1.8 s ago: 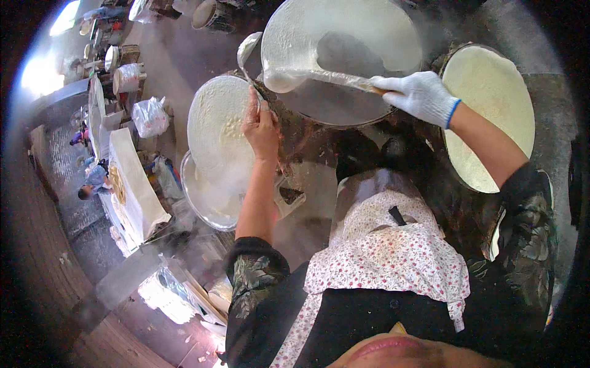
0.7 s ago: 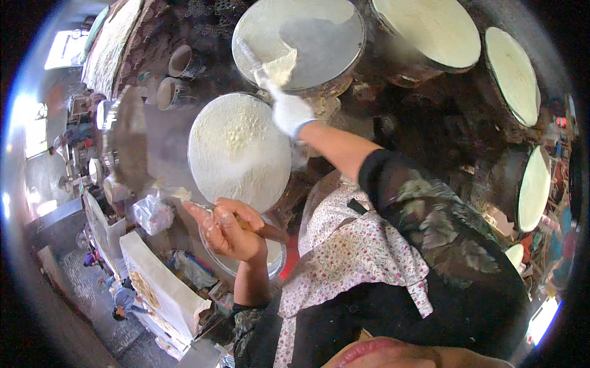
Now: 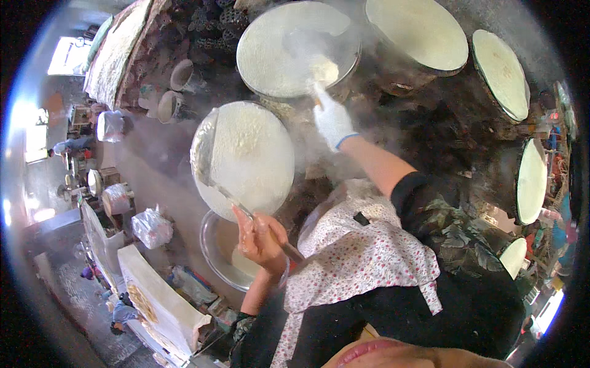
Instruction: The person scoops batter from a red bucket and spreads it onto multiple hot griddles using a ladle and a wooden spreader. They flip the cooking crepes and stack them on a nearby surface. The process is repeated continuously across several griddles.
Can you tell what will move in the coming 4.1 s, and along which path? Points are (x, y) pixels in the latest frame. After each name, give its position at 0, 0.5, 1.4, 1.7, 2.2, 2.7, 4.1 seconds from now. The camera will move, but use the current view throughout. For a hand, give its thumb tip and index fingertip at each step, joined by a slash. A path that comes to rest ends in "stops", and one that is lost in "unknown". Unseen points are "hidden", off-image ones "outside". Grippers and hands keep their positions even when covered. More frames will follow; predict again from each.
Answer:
metal ladle with wooden handle: (219, 188) (275, 137) (319, 96) (322, 79) (310, 93) (287, 123) (282, 77)
long flat wooden spreader: (312, 81) (326, 84) (361, 37) (364, 21) (358, 31) (325, 36) (332, 55)
left hand: (260, 220)/(244, 200) (317, 175)/(298, 150) (361, 130)/(355, 119) (368, 109)/(344, 101) (354, 125)/(326, 115) (324, 155)/(293, 139) (289, 81)/(282, 78)
right hand: (320, 113)/(318, 94) (353, 103)/(342, 87) (385, 69)/(376, 55) (384, 44)/(375, 30) (374, 57)/(372, 51) (344, 51)/(340, 46) (361, 70)/(354, 60)

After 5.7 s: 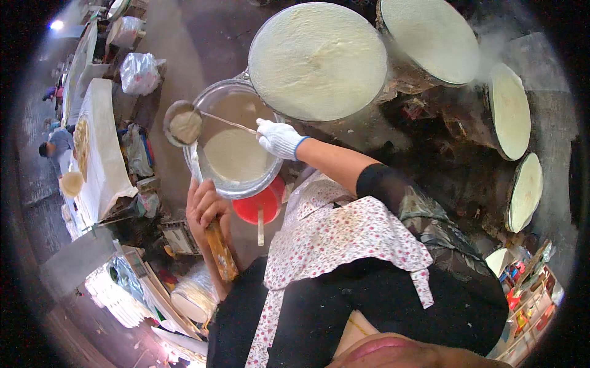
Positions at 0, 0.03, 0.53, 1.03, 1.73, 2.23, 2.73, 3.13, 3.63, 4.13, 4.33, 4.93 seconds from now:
metal ladle with wooden handle: (195, 167) (191, 170) (194, 159) (233, 126) (422, 80) (518, 128) (510, 97) (516, 80) (532, 119) (539, 165) (539, 174) (538, 189)
long flat wooden spreader: (230, 123) (219, 119) (229, 92) (321, 36) (394, 84) (529, 105) (524, 86) (551, 120) (546, 161) (537, 192) (539, 195) (545, 191)
large round thin crepe: (510, 110) (510, 110) (510, 110) (510, 110) (510, 110) (510, 110) (512, 100) (531, 95) (550, 177) (528, 181) (531, 184) (533, 188)
left hand: (192, 179)/(193, 198) (187, 184)/(188, 201) (188, 174)/(188, 191) (221, 139)/(217, 157) (410, 79)/(409, 96) (515, 126)/(519, 136) (506, 93)/(511, 99) (513, 75)/(515, 78) (530, 115)/(533, 120) (539, 164)/(541, 169) (540, 173)/(541, 180) (538, 188)/(539, 196)
right hand: (265, 138)/(265, 135) (258, 138)/(258, 135) (260, 119)/(265, 116) (336, 67)/(340, 51) (410, 119)/(400, 111) (507, 126)/(513, 122) (504, 100)/(505, 101) (538, 115)/(534, 116) (564, 180)/(564, 180) (524, 201)/(523, 205) (521, 207)/(525, 205) (530, 207)/(530, 207)

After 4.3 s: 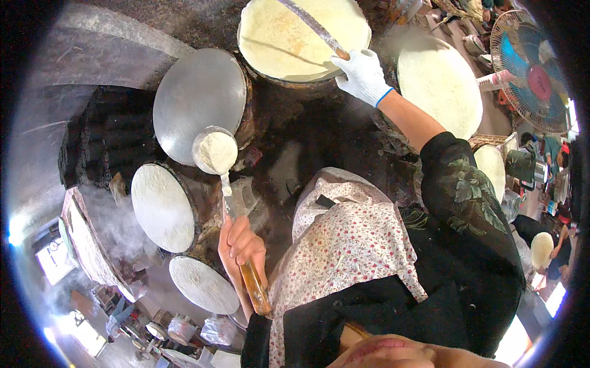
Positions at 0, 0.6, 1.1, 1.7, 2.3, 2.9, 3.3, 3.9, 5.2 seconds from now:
metal ladle with wooden handle: (228, 198) (244, 224) (242, 235) (232, 227) (314, 269) (440, 288) (440, 294) (358, 298) (279, 334)
long flat wooden spreader: (312, 24) (296, 19) (292, 29) outside (440, 185) (483, 282) (482, 279) (481, 272) (267, 332)
large round thin crepe: (303, 33) (306, 35) (305, 36) (289, 17) (382, 231) (484, 249) (470, 247) (467, 279) hidden
large round thin crepe: hidden hidden (300, 78) (285, 36) (382, 236) (485, 250) (471, 247) (468, 278) hidden
left hand: (222, 219)/(226, 240) (240, 247)/(245, 267) (241, 255)/(244, 273) (232, 248)/(236, 262) (300, 281)/(300, 295) (431, 299)/(426, 311) (432, 303)/(428, 315) (345, 305)/(344, 313) (279, 334)/(279, 331)
right hand: (341, 73)/(336, 62) (337, 56)/(338, 52) (334, 67)/(324, 59) (344, 18)/(352, 13) (421, 234)/(424, 230) (488, 281)/(487, 277) (468, 276)/(465, 273) (475, 273)/(489, 267) (285, 330)/(279, 324)

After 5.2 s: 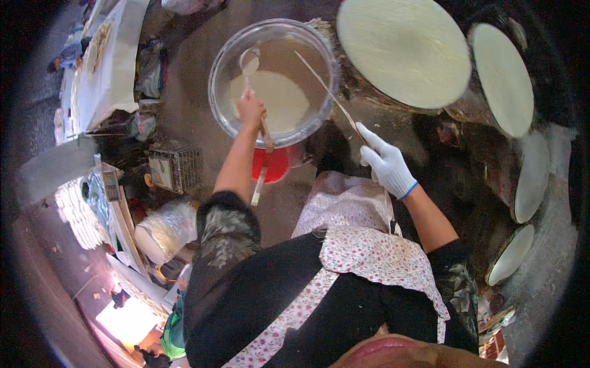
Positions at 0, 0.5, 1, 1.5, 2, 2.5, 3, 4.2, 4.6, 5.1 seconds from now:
metal ladle with wooden handle: (250, 90) (267, 109) (195, 110) (199, 137) (178, 79) (557, 161) (542, 195) (557, 155) stops
long flat wooden spreader: (330, 94) (285, 106) (233, 129) (191, 89) (309, 10) (543, 215) (533, 234) (545, 191) (544, 195) (549, 171)
left hand: (255, 91)/(257, 90) (268, 110)/(270, 111) (189, 107)/(189, 126) (193, 140)/(185, 152) (182, 85)/(188, 65) (555, 155)/(555, 157) (542, 199)/(543, 191) (553, 156)/(555, 153) stops
right hand: (364, 154)/(360, 133) (300, 130)/(302, 120) (259, 181)/(254, 144) (275, 178)/(264, 139) (352, 153)/(359, 103) (514, 241)/(524, 231) (516, 246)/(519, 242) (541, 192)/(538, 194) (538, 187)/(534, 187) (541, 177)/(538, 178)

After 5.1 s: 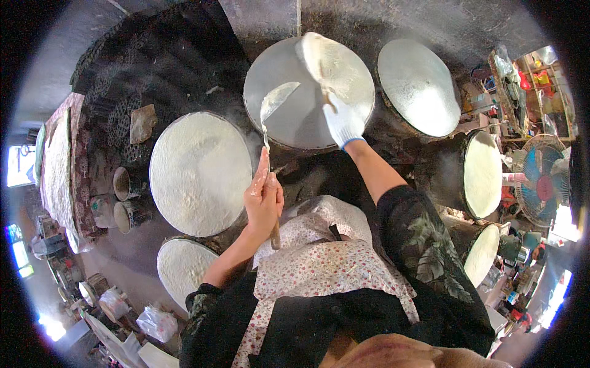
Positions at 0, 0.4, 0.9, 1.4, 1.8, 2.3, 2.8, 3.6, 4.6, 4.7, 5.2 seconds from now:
metal ladle with wooden handle: (265, 143) (285, 141) (315, 147) (321, 160) (312, 172) (262, 123) (296, 148) (201, 233) (246, 202) (261, 206) (325, 182)
long flat wooden spreader: (320, 75) (319, 70) (340, 76) (354, 53) (330, 51) (312, 91) (328, 102) (284, 120) (348, 130) (352, 132) (333, 152)
left hand: (272, 175)/(267, 149) (297, 177)/(284, 152) (336, 172)/(315, 154) (345, 180)/(319, 167) (337, 194)/(310, 183) (282, 142)/(262, 128) (313, 170)/(297, 156) (235, 255)/(190, 232) (268, 232)/(237, 205) (280, 232)/(249, 205) (345, 215)/(311, 186)
right hand: (331, 110)/(335, 103) (340, 103)/(339, 91) (363, 92)/(357, 88) (367, 83)/(358, 76) (360, 78)/(351, 71) (353, 92)/(341, 89) (371, 104)/(359, 97) (300, 164)/(293, 138) (356, 164)/(356, 143) (357, 165)/(358, 145) (359, 180)/(346, 161)

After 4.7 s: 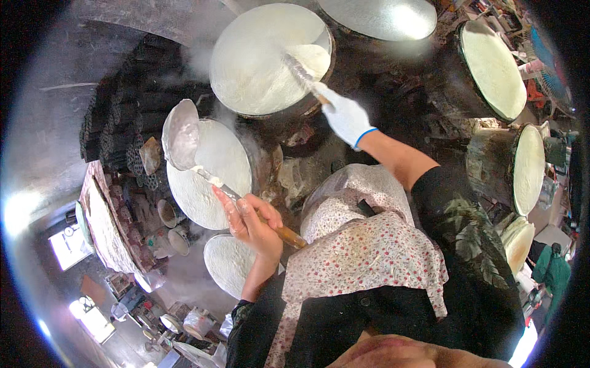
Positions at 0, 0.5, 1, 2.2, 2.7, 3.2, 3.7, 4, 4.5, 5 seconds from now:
metal ladle with wooden handle: (216, 182) (243, 139) (257, 115) (280, 98) (234, 143) (237, 94) outside outside outside outside
long flat wooden spreader: (304, 78) (292, 106) (320, 52) (293, 74) (294, 98) (299, 51) (383, 34) (460, 21) (443, 17) outside
left hand: (239, 200)/(210, 185) (275, 162)/(238, 148) (285, 132)/(250, 123) (275, 100)/(277, 104) (230, 163)/(226, 150) (225, 107)/(223, 111) outside outside outside outside
right hand: (327, 107)/(319, 87) (335, 121)/(313, 108) (349, 86)/(344, 69) (331, 93)/(325, 84) (339, 117)/(333, 103) (327, 91)/(319, 75) (415, 58)/(399, 43) (468, 57)/(466, 43) (443, 45)/(450, 40) (421, 16)/(423, 14)

